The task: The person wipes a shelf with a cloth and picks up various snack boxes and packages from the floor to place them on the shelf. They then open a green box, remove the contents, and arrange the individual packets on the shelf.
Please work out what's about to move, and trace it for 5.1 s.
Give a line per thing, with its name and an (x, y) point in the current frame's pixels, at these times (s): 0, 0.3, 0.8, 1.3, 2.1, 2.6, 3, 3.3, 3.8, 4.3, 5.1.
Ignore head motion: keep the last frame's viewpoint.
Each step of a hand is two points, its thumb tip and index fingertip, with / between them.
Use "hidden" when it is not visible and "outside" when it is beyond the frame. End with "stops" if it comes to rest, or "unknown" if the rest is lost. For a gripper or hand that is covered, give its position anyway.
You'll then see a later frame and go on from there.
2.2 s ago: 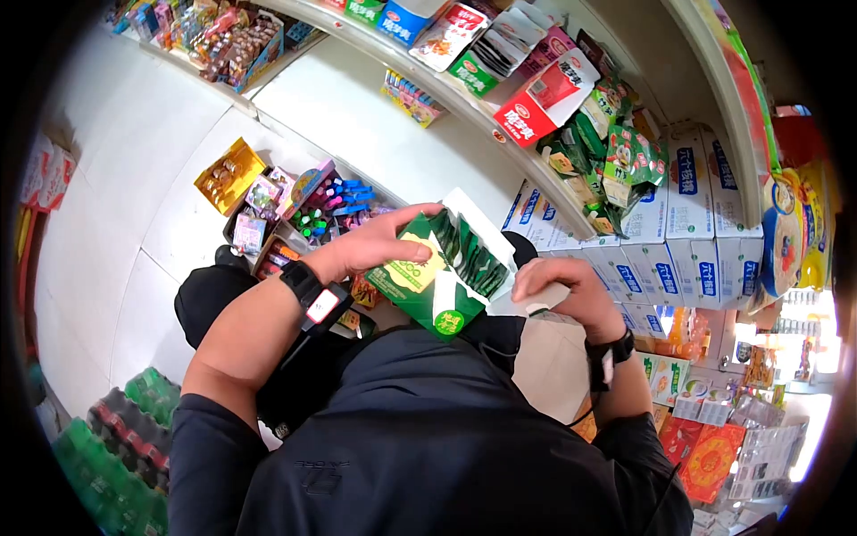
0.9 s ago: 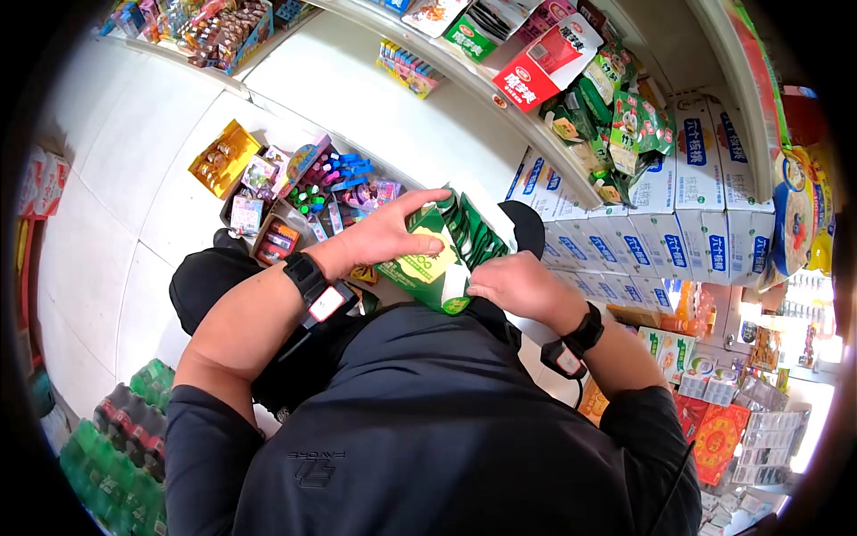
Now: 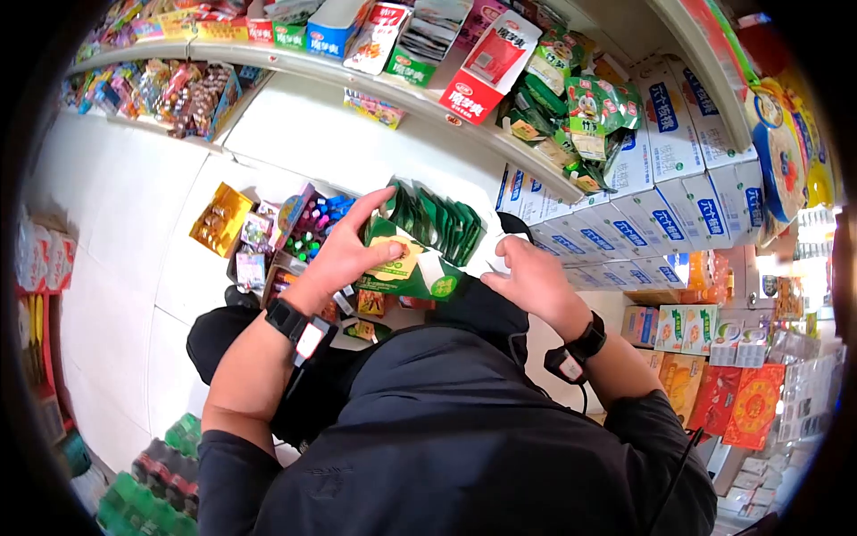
green display box of snack packets: (420, 247) (418, 233) (419, 234) (451, 254) (437, 288) (563, 321) (569, 335) (584, 340) (560, 341) (574, 344) (505, 346)
white and green cardboard lid: (485, 239) (486, 214) (488, 207) (531, 235) (557, 298) (597, 309) (600, 316) (602, 315) (589, 318) (606, 330) (676, 329)
left hand: (402, 246)/(393, 191) (394, 244)/(378, 186) (394, 263)/(372, 192) (407, 257)/(375, 173) (421, 245)/(431, 239) (570, 312)/(538, 232) (589, 305)/(540, 234) (613, 320)/(557, 236) (573, 310)/(532, 236) (596, 323)/(547, 244) (499, 314)/(474, 246)
right hand: (487, 268)/(506, 250) (466, 248)/(471, 252) (468, 247)/(460, 252) (523, 288)/(504, 291) (579, 328)/(560, 331) (629, 267)/(609, 256) (596, 265)/(572, 271) (600, 277)/(573, 270) (586, 278)/(546, 262) (603, 304)/(579, 303) (685, 318)/(670, 298)

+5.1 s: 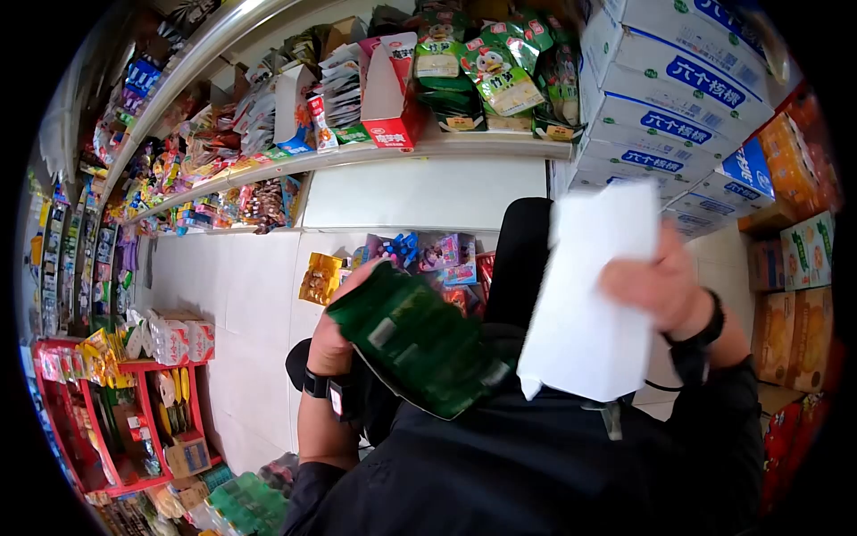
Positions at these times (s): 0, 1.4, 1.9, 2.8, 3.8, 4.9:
green display box of snack packets: (418, 340) (428, 303) (418, 301) (423, 292) (424, 230) (393, 252)
left hand: (349, 315)/(386, 261) (360, 267)/(398, 243) (347, 282)/(380, 250) (341, 265)/(377, 234) (391, 226)/(407, 205) (371, 241)/(401, 236)
right hand: (603, 273)/(567, 248) (478, 332)/(485, 314) (483, 361)/(499, 349) (547, 285)/(536, 268) (453, 244)/(447, 218) (501, 78)/(460, 37)

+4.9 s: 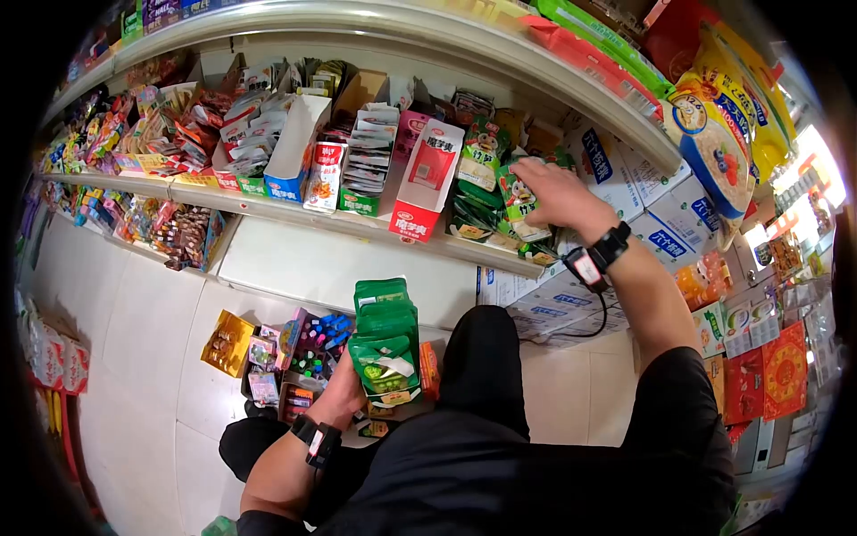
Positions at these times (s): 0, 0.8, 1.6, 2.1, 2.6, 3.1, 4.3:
green snack packet with cartoon face: (521, 204) (559, 226) hidden hidden hidden hidden hidden
green bamboo shoot snack packet: (479, 155) (479, 155) (479, 155) (479, 155) (494, 153) (579, 205) (558, 189)
left hand: (364, 328)/(392, 327) (371, 331)/(399, 333) (366, 327)/(392, 325) (369, 329)/(387, 322) (362, 322)/(378, 313) (367, 326)/(387, 321) (365, 322)/(393, 320)
right hand: (533, 209)/(515, 160) (585, 226)/(574, 223) (548, 228)/(559, 223) (521, 178)/(527, 148) (515, 129)/(516, 119) (599, 179)/(591, 172) (562, 213)/(562, 189)

